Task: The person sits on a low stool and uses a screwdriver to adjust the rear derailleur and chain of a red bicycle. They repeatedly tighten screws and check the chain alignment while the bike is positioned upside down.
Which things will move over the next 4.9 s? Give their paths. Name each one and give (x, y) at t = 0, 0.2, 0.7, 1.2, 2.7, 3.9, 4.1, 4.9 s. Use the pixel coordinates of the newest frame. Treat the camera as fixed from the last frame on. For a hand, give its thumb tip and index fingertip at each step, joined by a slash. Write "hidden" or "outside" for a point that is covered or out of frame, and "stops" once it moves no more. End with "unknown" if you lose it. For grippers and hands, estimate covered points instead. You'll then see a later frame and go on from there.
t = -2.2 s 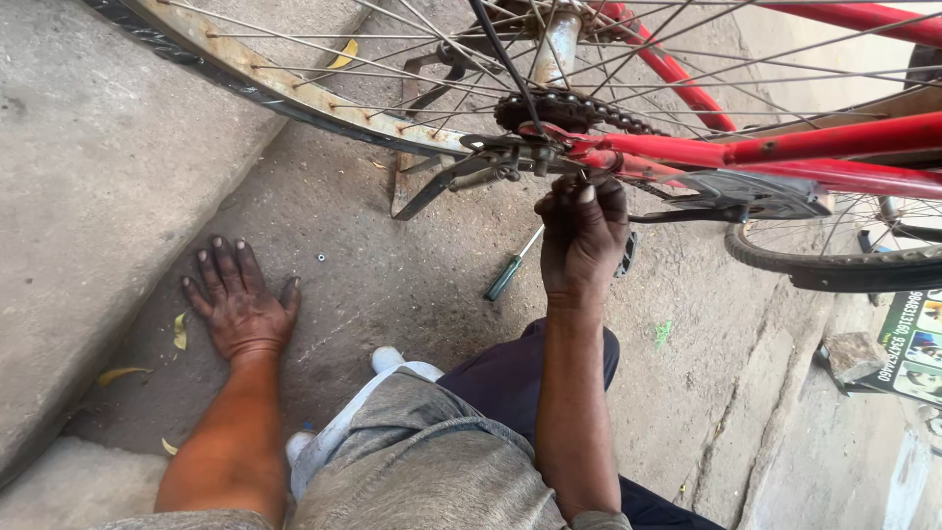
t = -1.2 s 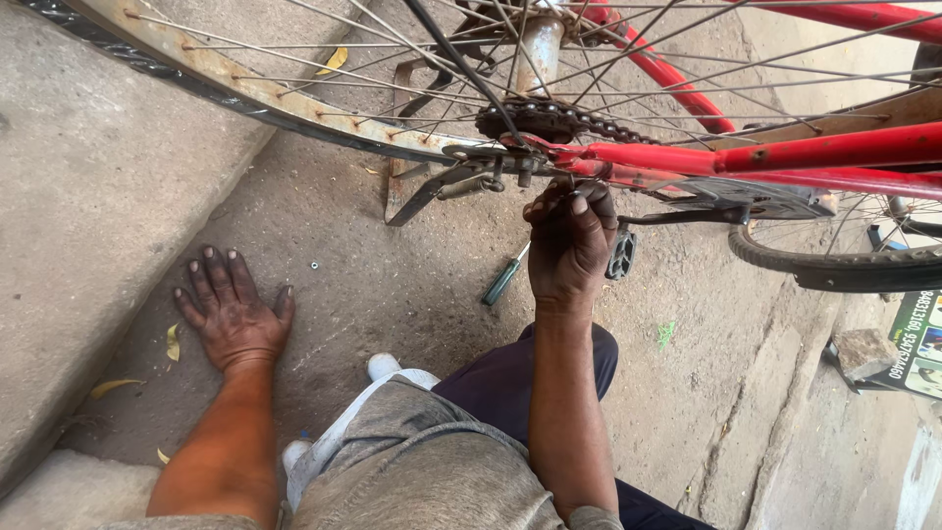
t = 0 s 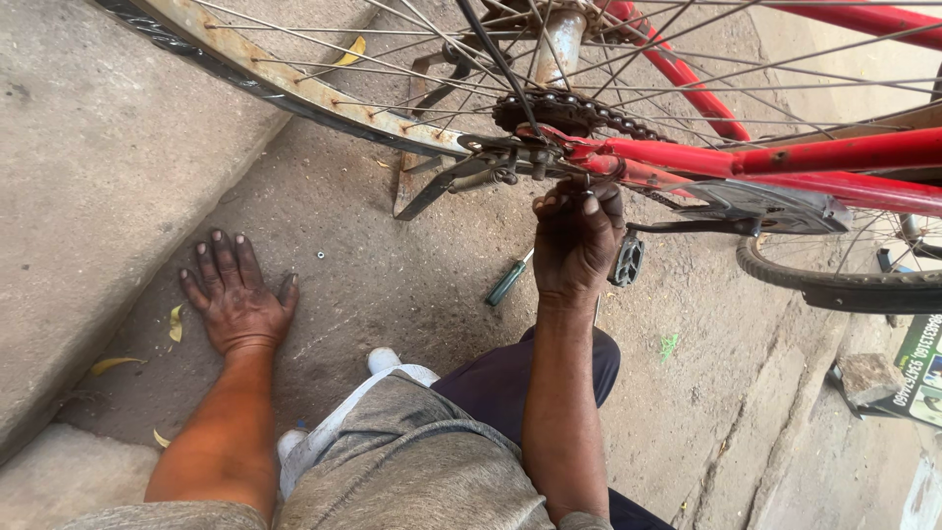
left hand: (293, 277)/(237, 233) (293, 278)/(237, 233) (293, 278)/(239, 233) (295, 276)/(240, 233) (297, 277)/(241, 233) (305, 267)/(254, 223) (303, 266)/(251, 221) (308, 258)/(254, 215)
right hand: (593, 201)/(596, 195) (597, 201)/(598, 192) (598, 205)/(603, 197) (589, 205)/(601, 197) (592, 193)/(602, 185) (605, 178)/(585, 160) (612, 175)/(592, 167) (634, 171)/(607, 151)

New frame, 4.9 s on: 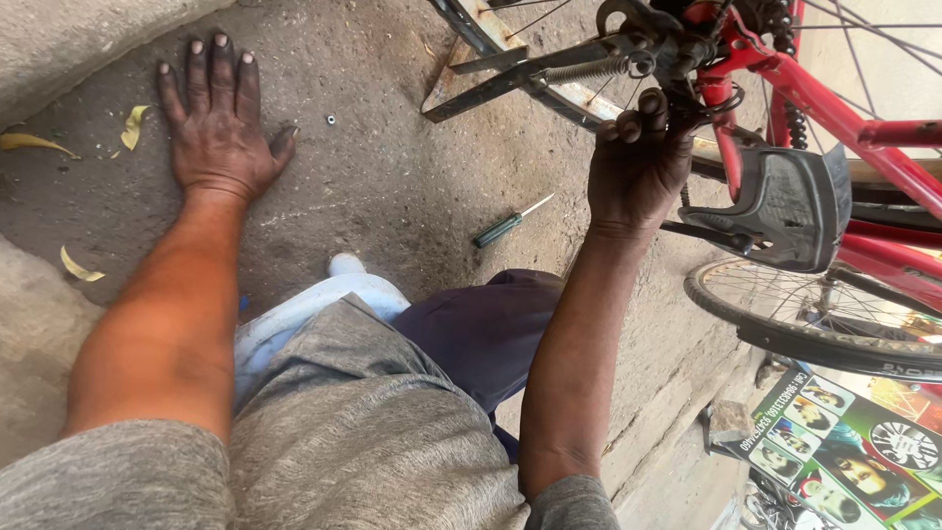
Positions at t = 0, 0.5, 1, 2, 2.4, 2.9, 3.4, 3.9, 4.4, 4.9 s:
left hand: (291, 130)/(245, 50) (287, 124)/(242, 44) (285, 124)/(236, 39) (342, 33)/outside outside (682, 69)/outside (679, 6)/outside outside (711, 10)/outside (698, 64)/(677, 30)
right hand: (694, 126)/(674, 99) (693, 130)/(676, 93) (690, 129)/(686, 110) (637, 4)/outside (609, 8)/outside (621, 15)/outside (605, 21)/(597, 4) (674, 54)/(672, 61) (687, 72)/(712, 85) (617, 128)/(612, 133)

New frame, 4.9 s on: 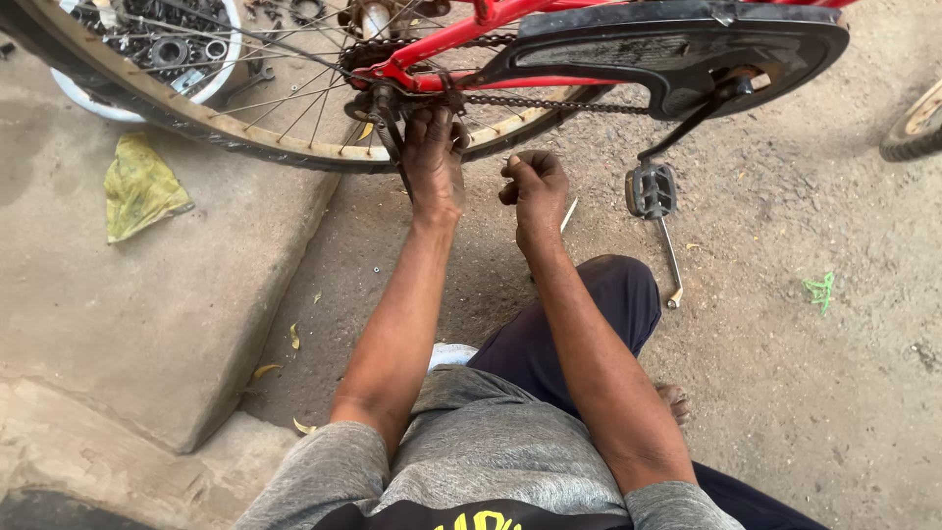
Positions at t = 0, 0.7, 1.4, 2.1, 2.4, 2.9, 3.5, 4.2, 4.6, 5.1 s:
small silver bolt: (505, 162) (529, 229) (547, 243) (557, 253) (564, 258) (565, 259) (488, 161) (473, 158) (498, 165) (469, 155)
left hand: (444, 117)/(438, 108) (470, 109)/(472, 103) (472, 120)/(481, 120) (478, 145)/(476, 140) (487, 157)/(481, 144) (483, 151)/(479, 144) (477, 150)/(477, 132) (466, 158)/(473, 146) (465, 155)/(472, 136) (460, 151)/(472, 133)
right hand: (515, 158)/(519, 161) (534, 229)/(537, 230) (552, 242)/(555, 243) (563, 256)/(568, 256) (570, 260)/(575, 262) (570, 258)/(576, 261) (492, 169)/(505, 165) (481, 162)/(492, 164) (498, 172)/(505, 163) (470, 165)/(486, 158)

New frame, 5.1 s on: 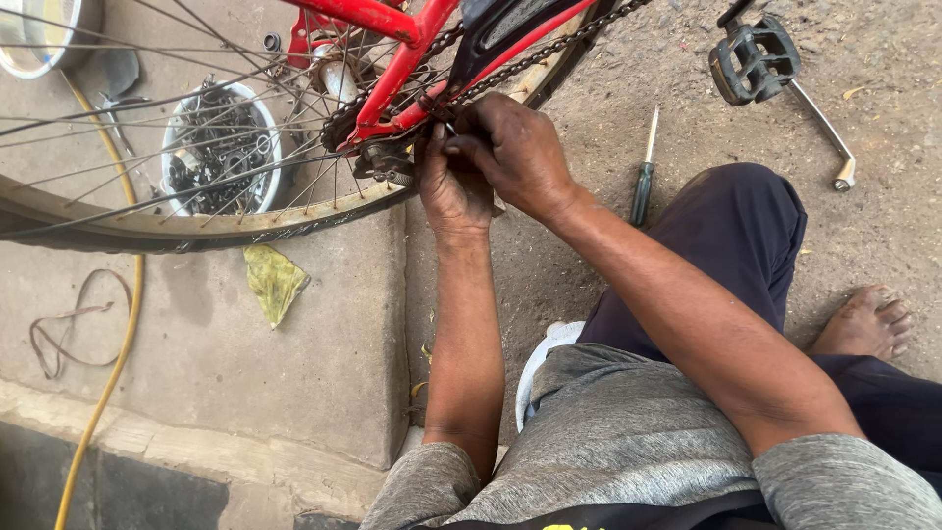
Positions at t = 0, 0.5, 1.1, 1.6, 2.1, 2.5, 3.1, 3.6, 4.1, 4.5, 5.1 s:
left hand: (438, 130)/(443, 105) (439, 138)/(438, 111) (439, 123)/(429, 102) (426, 130)/(422, 107) (408, 150)/(417, 116) (406, 153)/(409, 115) (452, 305)/(439, 286) (445, 371)/(414, 366) (461, 357)/(421, 362) (446, 365)/(415, 360) (436, 372)/(410, 362)
right hand: (455, 139)/(467, 125) (449, 132)/(470, 121) (445, 125)/(460, 115) (444, 114)/(444, 100) (426, 113)/(426, 108) (425, 117)/(421, 113) (420, 114)/(413, 103) (442, 81)/(431, 83) (447, 67)/(428, 72) stops

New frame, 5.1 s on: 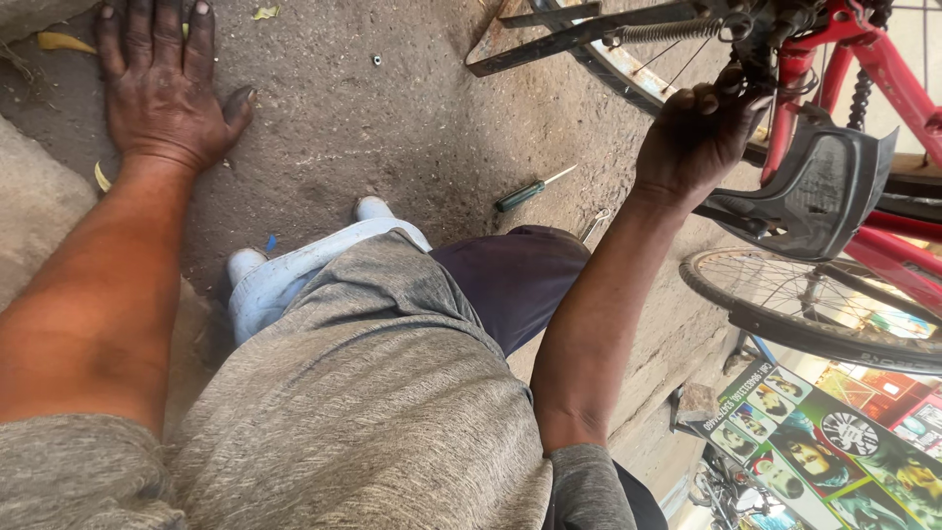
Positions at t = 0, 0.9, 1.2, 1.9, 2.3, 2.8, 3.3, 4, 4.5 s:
right hand: (760, 103)/(756, 72) (755, 113)/(760, 88) (754, 114)/(765, 86) (750, 124)/(761, 87) (755, 116)/(758, 84) (760, 111)/(767, 91) (753, 111)/(764, 93) (759, 116)/(778, 102) (760, 116)/(772, 97)

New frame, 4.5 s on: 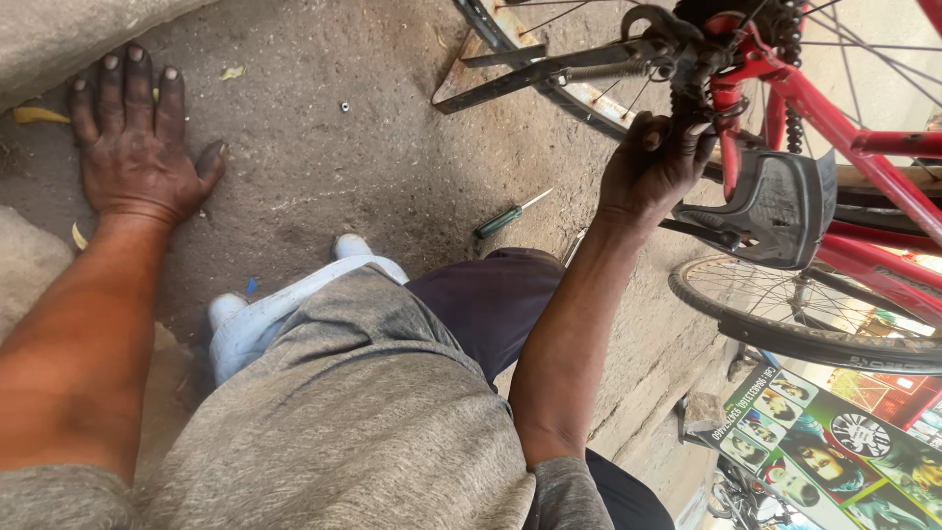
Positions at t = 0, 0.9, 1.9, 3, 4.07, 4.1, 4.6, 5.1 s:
small metal nut: (344, 106) (344, 106) (344, 106) (302, 37) hidden hidden (654, 93) (636, 77)
left hand: (216, 145)/(162, 74) (217, 141)/(159, 65) (220, 132)/(161, 43) (287, 61)/(317, 49) (684, 134)/(670, 102) (690, 130)/(677, 96) (712, 115)/(703, 92) (683, 102)/(682, 81)
right hand: (701, 127)/(710, 108) (699, 124)/(718, 103) (705, 118)/(722, 94) (695, 88)/(702, 75) (665, 161)/(658, 155) (670, 158)/(659, 151) (689, 122)/(683, 113) (675, 98)/(673, 110)

